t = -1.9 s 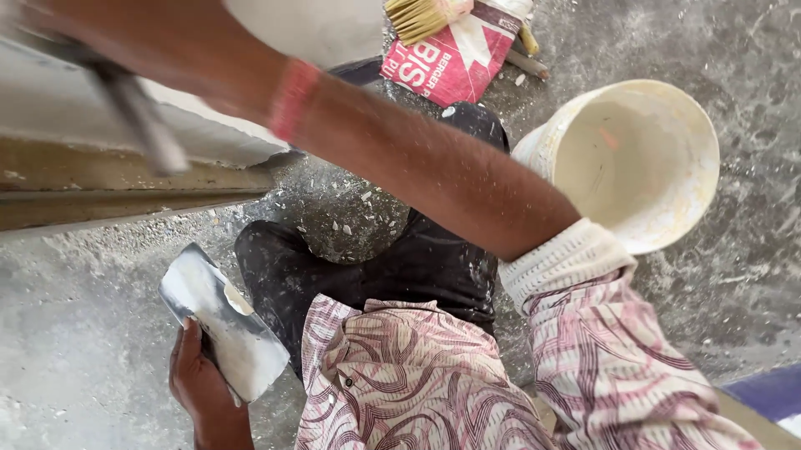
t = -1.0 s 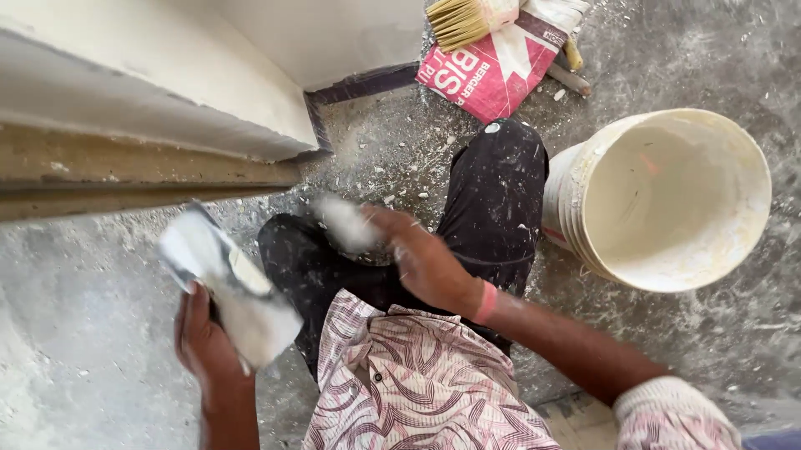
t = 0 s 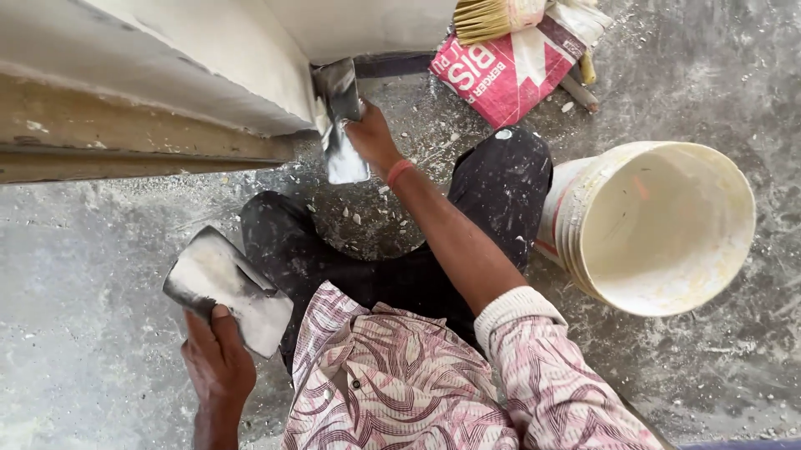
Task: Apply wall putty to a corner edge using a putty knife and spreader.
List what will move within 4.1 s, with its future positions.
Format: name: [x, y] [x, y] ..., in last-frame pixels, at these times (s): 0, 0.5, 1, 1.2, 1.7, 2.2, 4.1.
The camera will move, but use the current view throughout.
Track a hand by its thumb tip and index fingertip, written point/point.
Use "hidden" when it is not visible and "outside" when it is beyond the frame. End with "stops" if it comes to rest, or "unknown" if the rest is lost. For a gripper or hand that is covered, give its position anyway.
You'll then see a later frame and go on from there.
wide putty-coated steel spreader blade: [228, 291] [224, 297] [238, 279] [237, 279] [257, 225] [265, 221] [230, 267]
dark steel putty knife blade: [342, 121] [325, 111] [268, 68] [261, 56] [273, 307] [371, 244] [93, 37]
left hand: [216, 306]/[219, 297] [210, 310]/[211, 299] [223, 292]/[226, 283] [223, 289]/[227, 277] [226, 258]/[249, 259] [260, 242]/[255, 224] [205, 275]/[212, 258]
right hand: [348, 127]/[342, 98] [325, 114]/[321, 97] [252, 45]/[254, 37] [238, 24]/[246, 7] [324, 273]/[282, 247] [387, 240]/[381, 206] [232, 7]/outside

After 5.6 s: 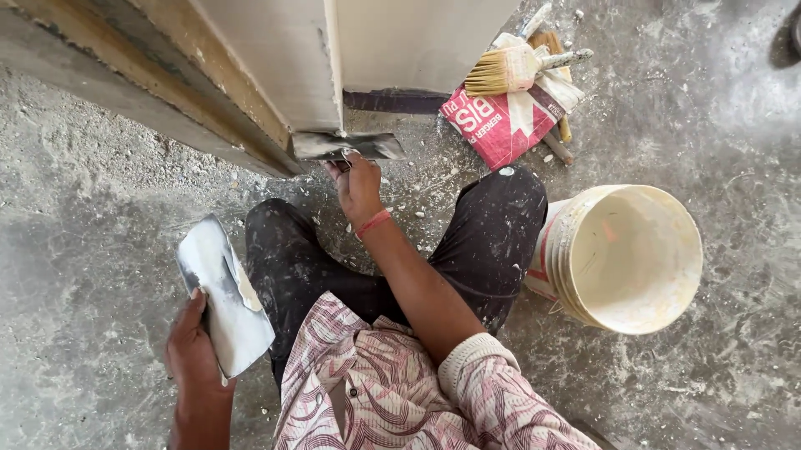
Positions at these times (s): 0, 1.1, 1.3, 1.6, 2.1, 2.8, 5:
wide putty-coated steel spreader blade: [225, 296] [252, 273] [278, 207] [274, 246] [336, 187] [352, 240] hidden
dark steel putty knife blade: [348, 146] [383, 117] [327, 281] [409, 211] [407, 228] [450, 193] [551, 289]
left hand: [192, 293]/[213, 285] [219, 268]/[243, 256] [249, 251]/[272, 242] [254, 234]/[273, 225] [330, 204]/[314, 196] [328, 216]/[338, 218] unknown
right hand: [349, 151]/[343, 153] [377, 201]/[362, 176] [357, 274]/[347, 246] [425, 227]/[412, 199] [428, 236]/[414, 218] [473, 206]/[460, 180] [541, 276]/[542, 279]

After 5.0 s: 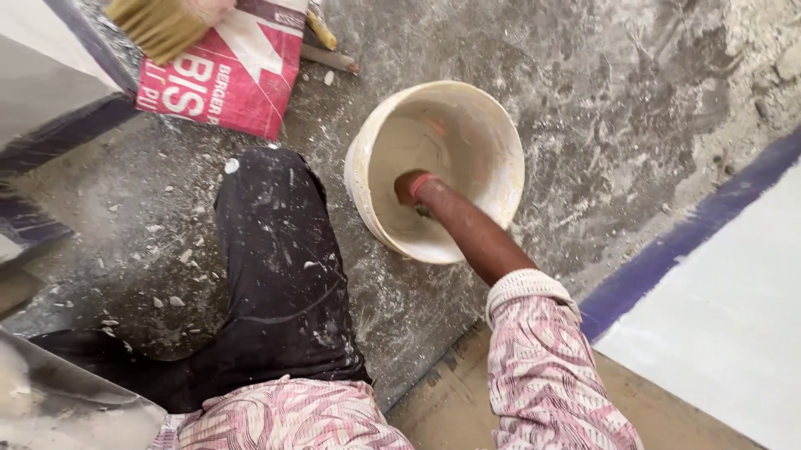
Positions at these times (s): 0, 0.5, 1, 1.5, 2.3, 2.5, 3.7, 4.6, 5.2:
wide putty-coated steel spreader blade: hidden [31, 391] [223, 282] [241, 396] [177, 418] outside hidden hidden hidden
dark steel putty knife blade: [422, 207] [400, 201] [503, 194] [316, 410] [280, 423] outside hidden hidden hidden
right hand: [405, 202]/[409, 201] [412, 192]/[401, 189] [542, 217]/[529, 199] [329, 406]/[321, 412] [314, 356]/[274, 343] outside unknown

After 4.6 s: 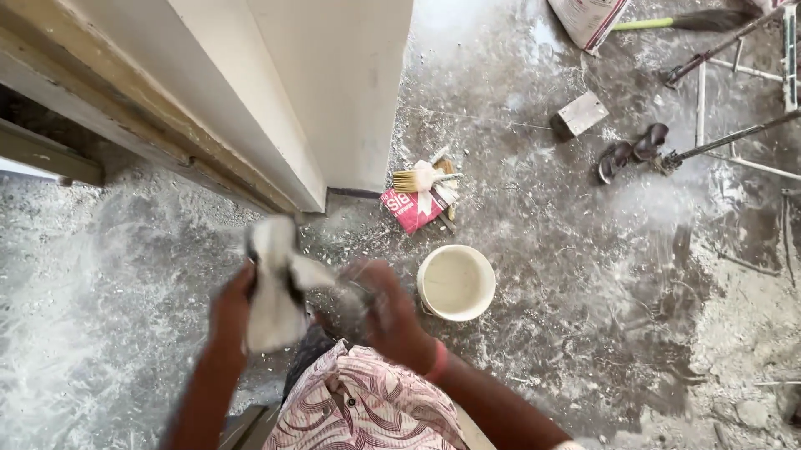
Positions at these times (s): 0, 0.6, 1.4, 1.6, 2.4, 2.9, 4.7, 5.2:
wide putty-coated steel spreader blade: [274, 283] [238, 272] [263, 329] [268, 295] [247, 247] [271, 224] hidden hidden
dark steel putty knife blade: [332, 288] [381, 260] [276, 265] [270, 306] [333, 260] [308, 229] [288, 170] [279, 167]
left hand: [272, 270]/[294, 269] [204, 269]/[223, 261] [281, 316]/[279, 306] [295, 317]/[296, 310] [238, 261]/[234, 251] [282, 251]/[256, 219] unknown
right hand: [354, 289]/[351, 261] [386, 275]/[381, 252] [302, 256]/[275, 232] [304, 308]/[276, 305] [339, 255]/[334, 247] [320, 229]/[312, 221] [293, 167]/[295, 157] [278, 168]/[283, 154]

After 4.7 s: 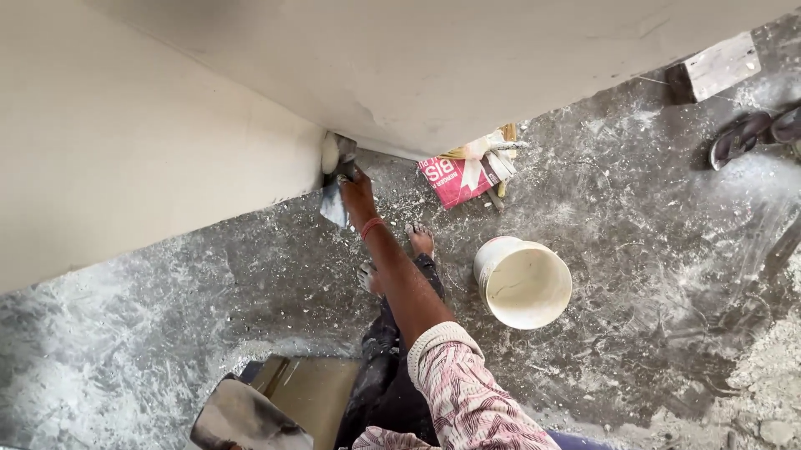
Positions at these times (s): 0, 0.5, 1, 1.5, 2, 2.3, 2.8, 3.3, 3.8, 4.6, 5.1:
wide putty-coated steel spreader blade: hidden hidden [268, 372] [245, 340] [236, 331] [231, 325] [290, 340] [250, 402] [248, 401] [246, 371] [227, 347]
dark steel putty knife blade: [335, 179] [326, 183] [320, 171] [300, 167] [326, 340] [376, 312] [337, 267] [331, 182] [316, 164] [276, 170] [208, 218]
right hand: [342, 178]/[346, 158] [325, 189]/[332, 161] [314, 177]/[322, 149] [304, 198]/[311, 169] [343, 345]/[303, 360] [383, 320]/[372, 295] [353, 275]/[353, 256] [340, 193]/[336, 173] [317, 172]/[321, 153] [278, 184]/[273, 161] [230, 228]/[225, 209]

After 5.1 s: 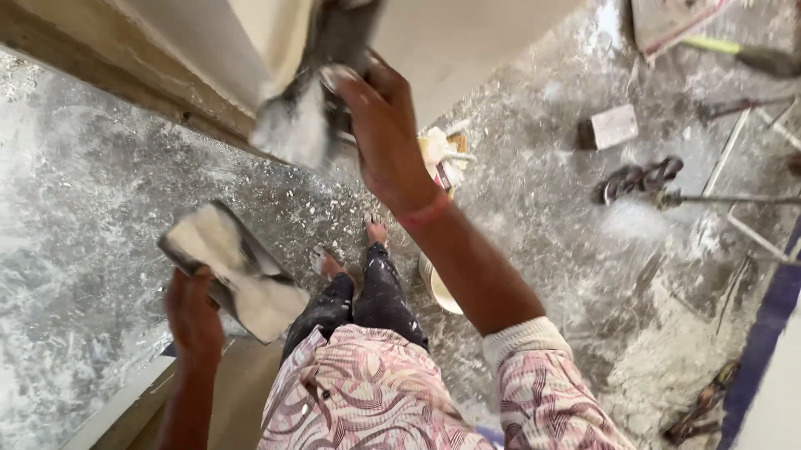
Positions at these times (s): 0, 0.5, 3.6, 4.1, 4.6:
wide putty-coated steel spreader blade: [234, 271] [234, 288] hidden hidden hidden
dark steel putty knife blade: [313, 81] [304, 266] [353, 125] [364, 100] [397, 24]
right hand: [336, 90]/[324, 81] [331, 278]/[307, 270] [354, 127]/[357, 113] [364, 98]/[370, 89] [390, 32]/[396, 21]

